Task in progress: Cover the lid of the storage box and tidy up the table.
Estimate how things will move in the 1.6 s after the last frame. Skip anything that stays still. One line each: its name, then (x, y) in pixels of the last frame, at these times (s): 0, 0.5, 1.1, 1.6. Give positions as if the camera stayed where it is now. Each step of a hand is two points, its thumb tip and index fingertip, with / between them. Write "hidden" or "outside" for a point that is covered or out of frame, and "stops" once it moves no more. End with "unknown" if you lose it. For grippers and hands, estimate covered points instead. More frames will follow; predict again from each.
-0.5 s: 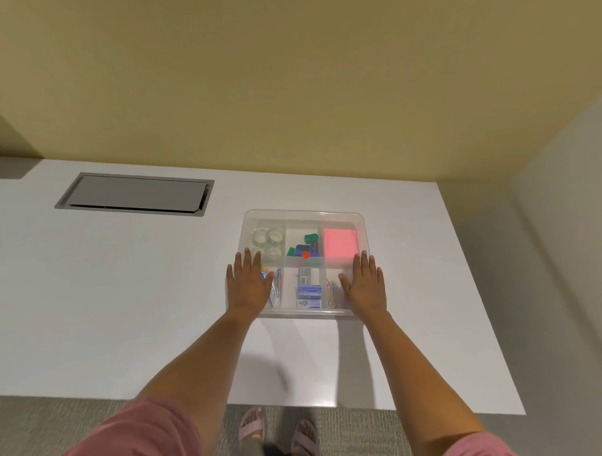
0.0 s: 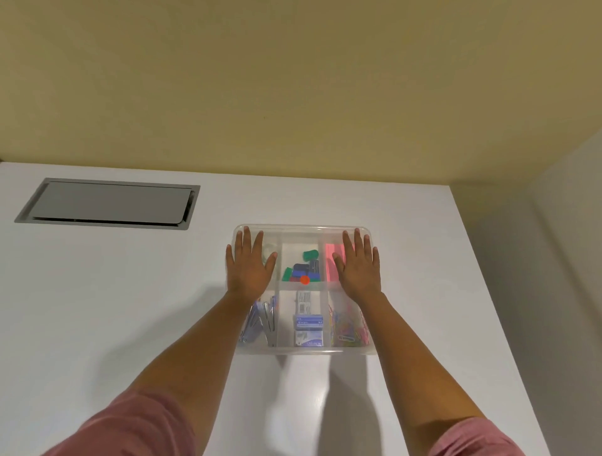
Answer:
left hand: (272, 251)/(257, 228) (273, 250)/(261, 227) (274, 250)/(261, 226) (277, 230)/(264, 202)
right hand: (336, 252)/(346, 231) (335, 245)/(341, 228) (333, 246)/(342, 228) (336, 225)/(349, 199)

